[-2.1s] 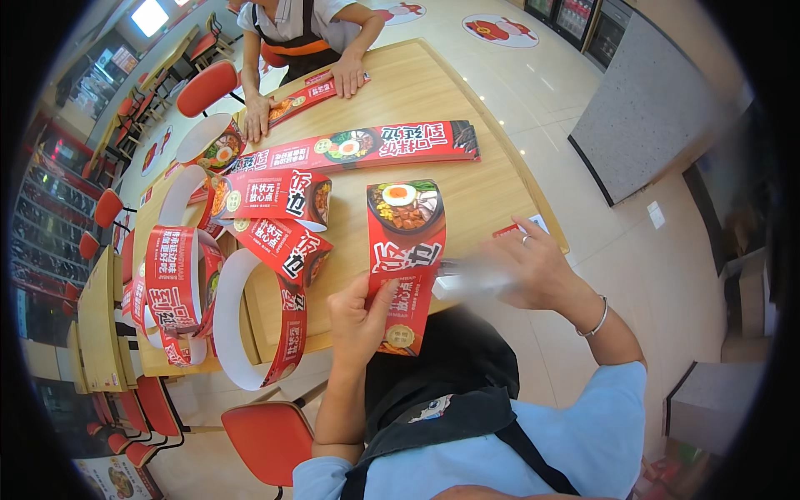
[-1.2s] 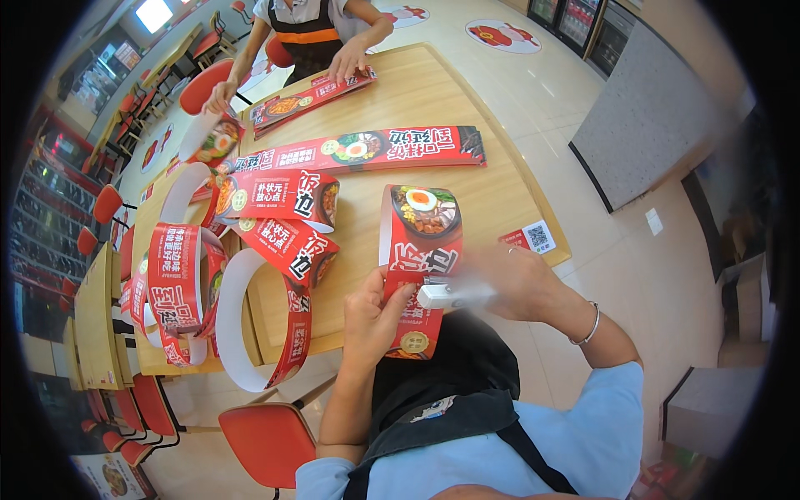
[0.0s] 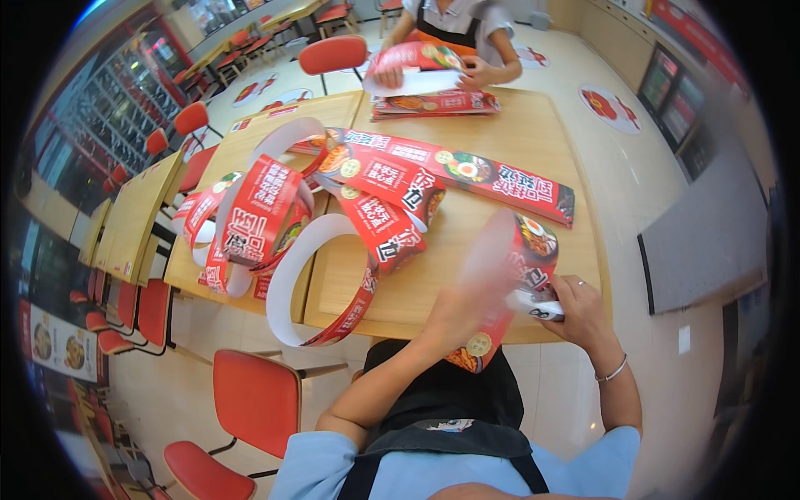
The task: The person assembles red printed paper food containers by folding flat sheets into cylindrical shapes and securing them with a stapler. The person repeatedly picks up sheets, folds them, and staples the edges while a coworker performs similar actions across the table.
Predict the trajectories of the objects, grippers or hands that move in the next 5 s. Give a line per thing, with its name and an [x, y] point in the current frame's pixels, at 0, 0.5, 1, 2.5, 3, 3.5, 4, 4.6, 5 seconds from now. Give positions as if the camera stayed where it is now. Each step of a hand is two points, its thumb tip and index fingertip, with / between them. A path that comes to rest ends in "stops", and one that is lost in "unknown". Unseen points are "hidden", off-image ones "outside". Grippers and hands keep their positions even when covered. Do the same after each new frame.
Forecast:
white and metal stapler: [538, 305] [540, 266] [539, 266] hidden [558, 276] stops
red printed paper sleeve: [510, 285] [378, 90] [274, 143] [278, 130] stops
left hand: [498, 294]/[499, 274] [361, 46]/[357, 14] [238, 168]/[236, 147] [284, 289]/[286, 281] [365, 318]/[372, 311] [396, 317]/[401, 313] [417, 324]/[421, 315] [449, 326]/[454, 317] [449, 320]/[449, 314]
right hand: [541, 314]/[550, 282] [546, 290]/[558, 252] [546, 293]/[557, 252] [443, 216]/[426, 171] [548, 214]/[549, 183] [551, 218]/[549, 199] [555, 200]/[565, 205] [582, 206]/[587, 210] [588, 210]/[585, 215]

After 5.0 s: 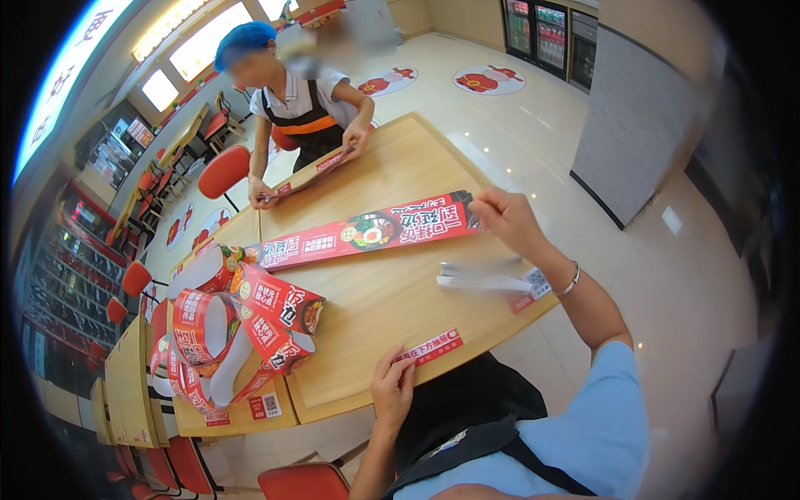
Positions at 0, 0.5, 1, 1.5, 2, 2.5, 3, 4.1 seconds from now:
red printed paper sleeve: [366, 232] [366, 231] [366, 231] [366, 231] [374, 231] [378, 226] [392, 226] [427, 346]
left hand: [414, 365]/[411, 360] [415, 364]/[412, 359] [417, 362]/[413, 357] [420, 364]/[417, 360] [414, 360]/[412, 355] [412, 340]/[414, 330] [419, 282]/[429, 274] [190, 354]/[192, 345]
right hand: [476, 207]/[478, 212] [534, 449]/[449, 476] [456, 247]/[467, 264] [492, 220]/[503, 227] [492, 213]/[494, 224] [493, 193]/[496, 208] [510, 192]/[510, 192] [601, 231]/[588, 227]

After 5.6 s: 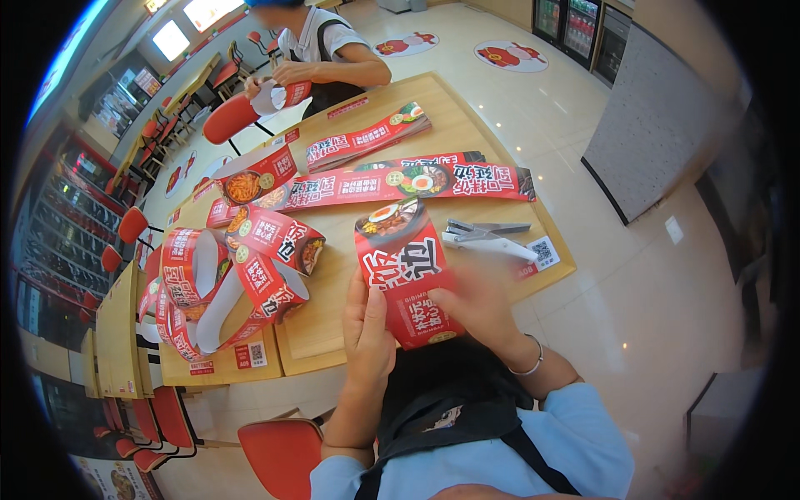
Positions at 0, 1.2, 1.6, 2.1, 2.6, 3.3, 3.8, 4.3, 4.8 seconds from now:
white and metal stapler: [488, 239] [488, 239] [488, 239] [488, 239] [479, 237] [477, 288] [470, 299] [460, 303] [459, 302]
red printed paper sleeve: [404, 271] [405, 271] [406, 271] [420, 268] [404, 266] [401, 267] [407, 271] stops
left hand: [374, 289]/[368, 252] [407, 294]/[393, 263] [407, 292]/[395, 262] [417, 293]/[416, 271] [398, 288]/[399, 277] [395, 290]/[396, 284] [397, 295]/[394, 292] stops
right hand: [431, 294]/[435, 287] [427, 298]/[433, 289] [428, 298]/[432, 286] [436, 282]/[438, 270] [494, 252]/[498, 216] [501, 292]/[488, 262] [493, 301]/[480, 269] [485, 305]/[467, 273] [483, 307]/[467, 271]

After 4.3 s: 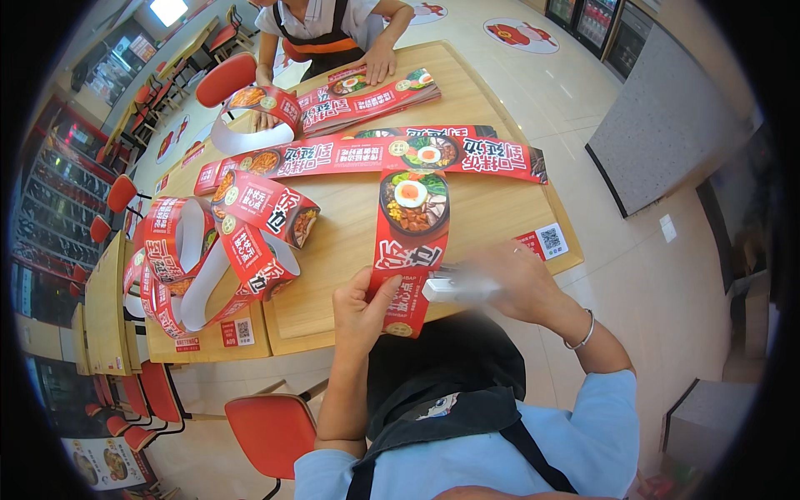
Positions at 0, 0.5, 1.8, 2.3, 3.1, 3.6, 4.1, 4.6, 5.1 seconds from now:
white and metal stapler: [462, 287] [462, 286] [450, 295] [438, 301] [423, 305] [434, 302] [443, 292] [462, 284] [446, 246]
red printed paper sleeve: [410, 252] [411, 254] [419, 257] [426, 242] [422, 245] [416, 255] [419, 254] [414, 247] [160, 136]
left hand: [398, 278]/[398, 272] [398, 279]/[395, 273] [407, 284]/[407, 274] [416, 282]/[414, 269] [412, 284]/[412, 271] [407, 291]/[407, 277] [413, 291]/[412, 274] [408, 280]/[403, 255] [225, 121]/[210, 81]
right hand: [489, 291]/[473, 256] [487, 293]/[473, 254] [461, 315]/[473, 274] [465, 310]/[477, 270] [464, 310]/[473, 269] [461, 318]/[470, 272] [462, 304]/[475, 268] [480, 291]/[489, 250] [500, 234]/[500, 199]

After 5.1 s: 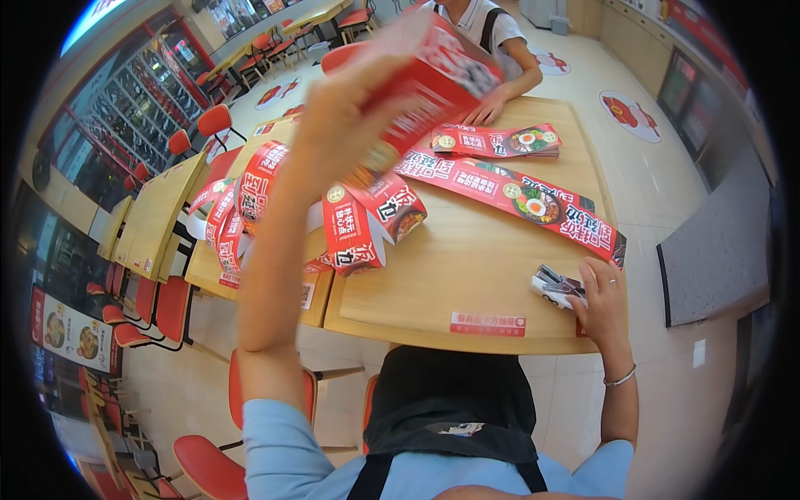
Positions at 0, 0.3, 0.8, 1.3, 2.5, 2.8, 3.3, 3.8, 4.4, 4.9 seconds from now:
white and metal stapler: [559, 287] [588, 294] stops
red printed paper sleeve: [412, 94] [297, 77] [280, 130] [280, 130] hidden hidden hidden hidden hidden hidden
red printed paper sleeve: [506, 190] [506, 190] [505, 193] [509, 220] [495, 334] [510, 291] [496, 300] stops
left hand: [410, 104]/[408, 64] [269, 103]/[279, 90] [239, 144]/[230, 117] [509, 214]/[519, 209] [476, 326]/[463, 321] [465, 319]/[454, 321] [491, 306]/[486, 270] [492, 307]/[490, 273] stops
right hand: [572, 300]/[585, 269] [592, 283]/[601, 261] [588, 244]/[587, 234] [586, 309]/[586, 302] [538, 306]/[538, 292] [548, 317]/[552, 313] [510, 313]/[504, 301] stops

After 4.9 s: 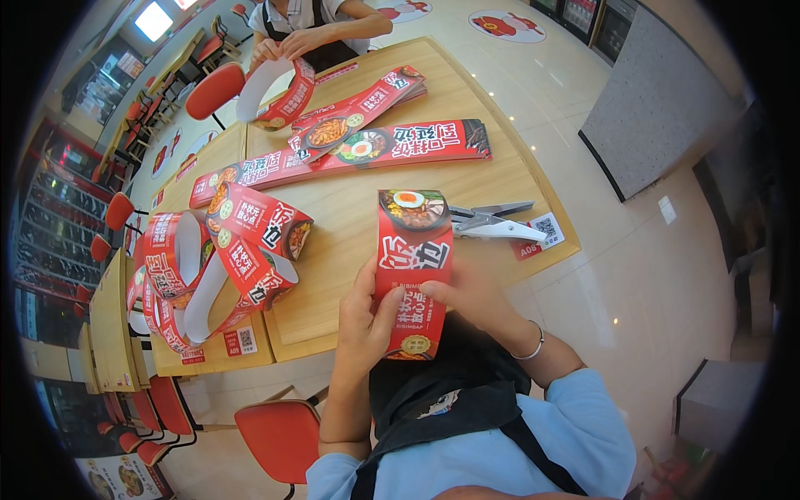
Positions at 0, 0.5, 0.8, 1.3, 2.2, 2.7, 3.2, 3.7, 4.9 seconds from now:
white and metal stapler: [495, 222] [495, 222] [495, 222] [495, 222] [495, 222] [495, 222] [495, 222] [512, 197] [457, 305]
red printed paper sleeve: [414, 269] [417, 266] [418, 268] [418, 268] [415, 269] [416, 269] [404, 268] [394, 269] [416, 275]
left hand: [400, 286]/[383, 249] [403, 283]/[387, 247] [408, 284]/[407, 269] [411, 282]/[412, 271] unknown
right hand: [423, 283]/[416, 271] [423, 283]/[417, 272] [424, 281]/[419, 268] [425, 281]/[419, 266] [423, 278]/[415, 264] [426, 279]/[416, 264] [442, 272]/[446, 241] [519, 234]/[519, 192] [473, 319]/[467, 272]

